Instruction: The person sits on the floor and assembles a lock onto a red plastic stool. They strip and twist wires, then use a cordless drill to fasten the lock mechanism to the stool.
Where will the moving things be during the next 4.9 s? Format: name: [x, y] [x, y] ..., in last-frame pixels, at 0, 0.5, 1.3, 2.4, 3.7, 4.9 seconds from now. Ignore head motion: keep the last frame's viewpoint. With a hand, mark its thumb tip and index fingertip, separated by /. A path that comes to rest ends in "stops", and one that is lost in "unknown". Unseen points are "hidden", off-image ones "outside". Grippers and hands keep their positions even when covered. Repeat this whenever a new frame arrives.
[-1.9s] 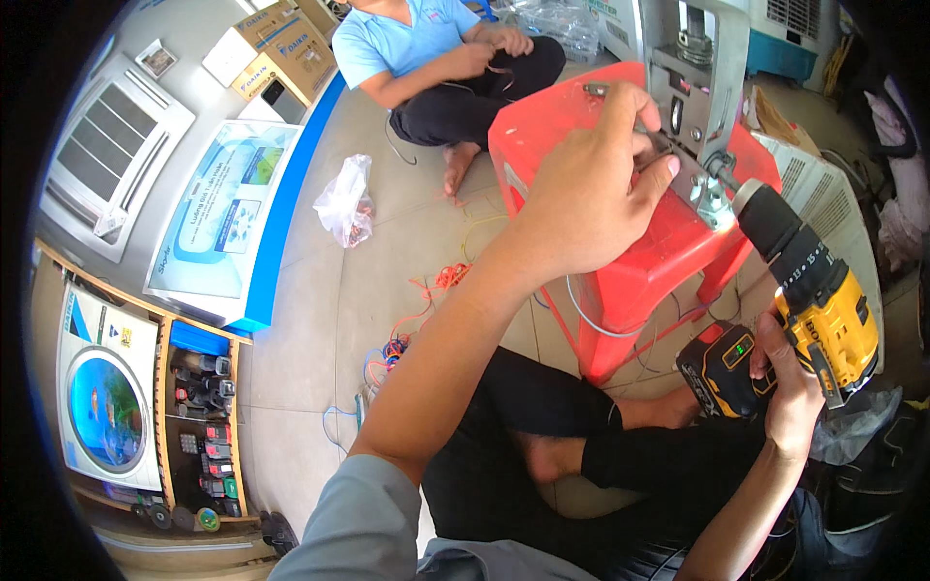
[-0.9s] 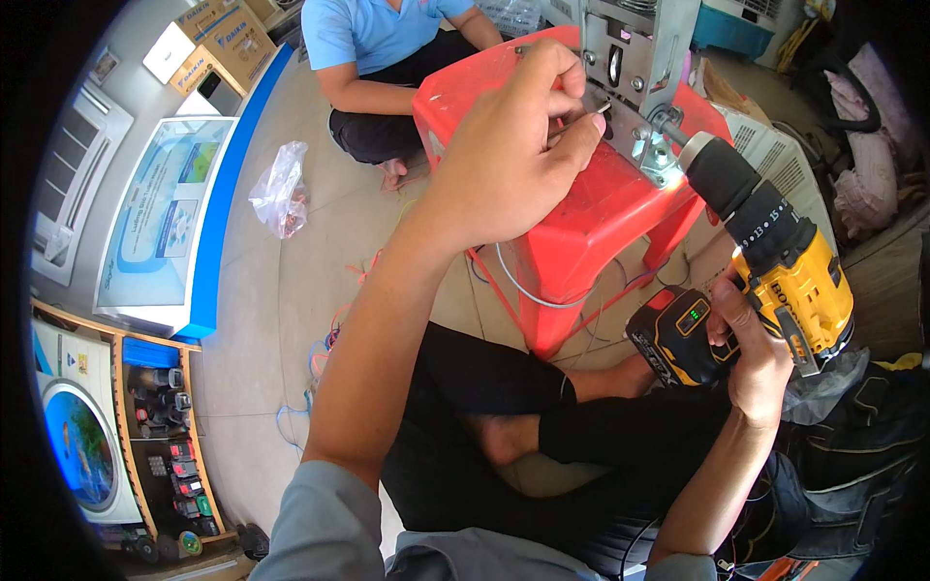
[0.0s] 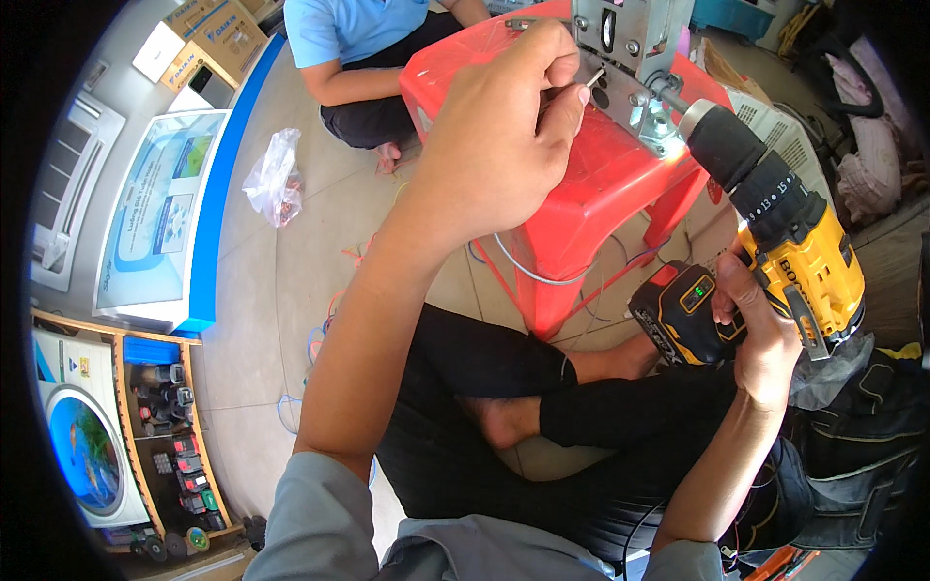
yellow and black cordless drill: [788, 254] [788, 255] [789, 253] [794, 254] [789, 244] [776, 189]
red plastic stool: [584, 171] [584, 171] [584, 171] [584, 171] [584, 171] [541, 176]
grey wire: [516, 264] [517, 264] [512, 304] [595, 78] hidden hidden
left hand: [579, 93]/[555, 84] [597, 85]/[571, 88] [599, 87]/[568, 87] [601, 87]/[574, 91] [545, 91]/[535, 83] [377, 126]/[403, 97]
right hand: [727, 258]/[733, 250] [730, 256]/[732, 246] [731, 258]/[733, 249] [732, 255]/[739, 243] [713, 264]/[720, 259] [768, 162]/[760, 163]

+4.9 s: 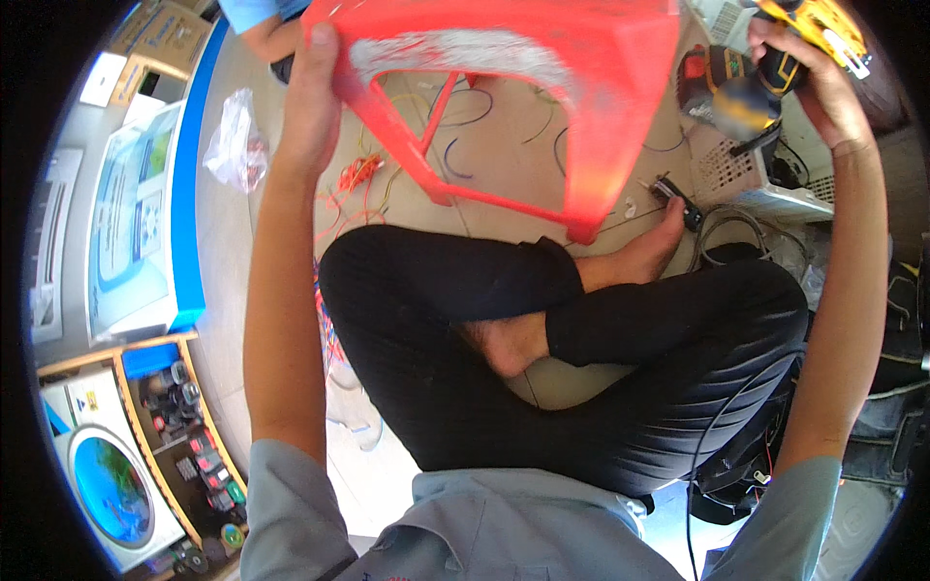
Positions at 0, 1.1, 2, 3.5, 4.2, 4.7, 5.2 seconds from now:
yellow and black cordless drill: [785, 51] [799, 8] stops
red plastic stool: [509, 58] [532, 63] stops
yellow-green wire: hidden hidden [547, 282] [733, 304] [659, 325] [640, 330] [615, 311]
red and yellow cutting pliers: hidden hidden hidden hidden hidden [841, 490] [808, 496]
left hand: [308, 35]/[340, 9] [381, 230]/[379, 227] [572, 392]/[570, 404] [726, 302]/[721, 286] [653, 325]/[644, 307] [642, 325]/[630, 329] [608, 305]/[607, 314]
right hand: [768, 30]/[759, 33] [556, 158]/[550, 157] [604, 275]/[553, 271] [726, 318]/[736, 279] [683, 350]/[713, 333] [821, 490]/[823, 493] [795, 495]/[804, 503]

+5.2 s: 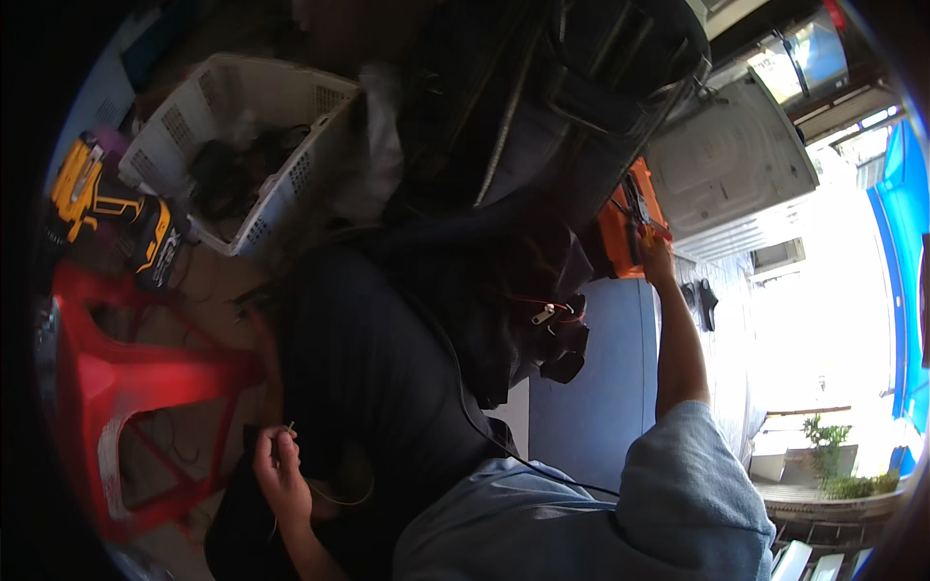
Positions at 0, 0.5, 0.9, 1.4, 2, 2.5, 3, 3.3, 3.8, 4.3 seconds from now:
yellow-green wire: [291, 428] [240, 441] [207, 498] [214, 500] [221, 499] [224, 497] [241, 496] [197, 513] [205, 464] [277, 455]
red and yellow cutting pliers: [647, 221] [624, 234] [265, 460] [274, 463] [276, 468] [280, 467] [287, 477] [284, 352] [694, 198] [650, 216]
left hand: [282, 434]/[292, 435] [239, 449]/[236, 441] [210, 508]/[206, 501] [217, 509]/[208, 501] [227, 507]/[207, 503] [248, 509]/[212, 496] [276, 504]/[241, 519] [210, 499]/[210, 513] [210, 476]/[221, 451] [284, 465]/[273, 451]
right hand: [637, 237]/[653, 226] [603, 279]/[597, 242] [315, 465]/[232, 426] [325, 467]/[244, 435] [320, 464]/[255, 441] [323, 480]/[264, 444] [336, 490]/[274, 462] [330, 429]/[266, 349] [677, 185]/[689, 166] [649, 219]/[650, 220]

